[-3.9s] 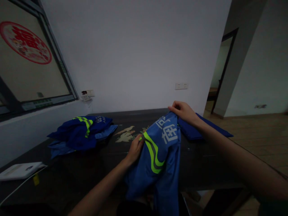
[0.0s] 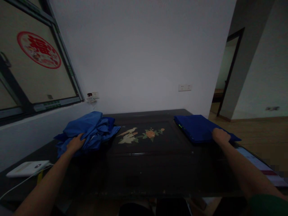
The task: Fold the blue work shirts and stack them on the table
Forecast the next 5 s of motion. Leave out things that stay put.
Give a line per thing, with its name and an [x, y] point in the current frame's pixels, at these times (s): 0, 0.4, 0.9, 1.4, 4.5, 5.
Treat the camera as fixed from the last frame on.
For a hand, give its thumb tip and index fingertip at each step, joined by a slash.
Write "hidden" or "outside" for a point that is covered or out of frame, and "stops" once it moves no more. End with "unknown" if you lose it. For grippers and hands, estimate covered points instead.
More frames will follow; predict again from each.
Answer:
navy work shirt with reflective stripes: [198, 127] [197, 127] [179, 115] [163, 140] [78, 108] [80, 122]
right hand: [214, 132]/[213, 134] [213, 126]/[212, 128] [174, 88]/[177, 87] [170, 99]/[175, 100] [182, 135]/[185, 141] [203, 131]/[205, 130]

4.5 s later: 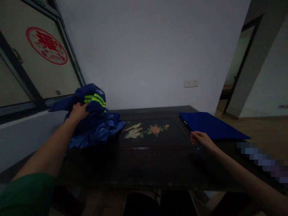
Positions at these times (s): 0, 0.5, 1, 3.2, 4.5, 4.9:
navy work shirt with reflective stripes: [88, 103] [89, 116] [83, 116] stops
royal blue work shirt with reflective stripes: [209, 125] [208, 125] [202, 126] hidden hidden hidden
left hand: [93, 112]/[89, 104] [94, 123]/[91, 120] [135, 134]/[139, 133] [139, 72]/[140, 77] unknown
right hand: [188, 132]/[192, 138] [210, 128]/[211, 128] [199, 130]/[199, 131] unknown

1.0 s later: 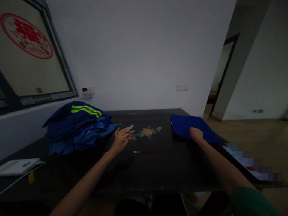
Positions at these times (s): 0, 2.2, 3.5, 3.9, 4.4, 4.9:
royal blue work shirt with reflective stripes: [193, 128] hidden hidden hidden hidden [70, 126]
left hand: [127, 136]/[131, 136] [133, 73]/[134, 78] unknown

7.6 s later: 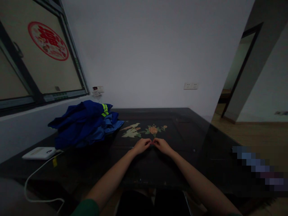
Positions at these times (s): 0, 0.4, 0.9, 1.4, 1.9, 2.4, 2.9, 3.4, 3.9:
royal blue work shirt with reflective stripes: [80, 121] [80, 121] [80, 121] [81, 120] [81, 119] [133, 147] [147, 157] [145, 155] [147, 148]
left hand: [151, 143]/[152, 145] [151, 144]/[152, 146] [148, 140]/[150, 139] [88, 117]/[77, 111] [82, 109]/[85, 110] [148, 120]/[151, 123] [124, 155]/[124, 142] [118, 138]/[123, 134] [96, 103]/[99, 102]
right hand: [154, 144]/[152, 144] [155, 144]/[153, 145] [154, 144]/[153, 145] [154, 144]/[153, 146] [154, 144]/[153, 146] [154, 140]/[153, 128] [181, 149]/[177, 141] [172, 151]/[173, 151] [209, 126]/[208, 128]

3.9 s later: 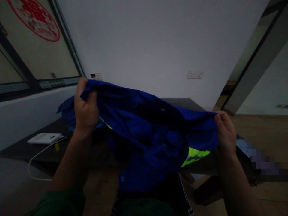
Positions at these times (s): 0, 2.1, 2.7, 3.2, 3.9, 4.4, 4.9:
royal blue work shirt with reflective stripes: [148, 135] [152, 132] [152, 162] [152, 148] [152, 157] [151, 158] [153, 153]
left hand: [94, 87]/[97, 86] [117, 69]/[112, 58] [140, 126]/[138, 124] [126, 100]/[128, 103] [127, 155]/[137, 153] [132, 150]/[134, 149] [128, 132]/[129, 133]
right hand: [214, 114]/[211, 117] [210, 77]/[206, 78] [183, 130]/[184, 131] [187, 117]/[190, 116] [193, 140]/[192, 138] [191, 140]/[189, 139] [206, 120]/[204, 119]

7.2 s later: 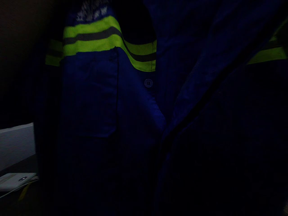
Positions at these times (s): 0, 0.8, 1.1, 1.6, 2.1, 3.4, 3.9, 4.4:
light blue work shirt: [80, 155] [80, 155] [80, 155] [80, 155] [80, 155] [80, 155] [80, 156] [71, 153]
royal blue work shirt with reflective stripes: hidden [147, 203] [145, 203] [145, 204] [146, 201] [146, 201] [146, 191] [146, 191]

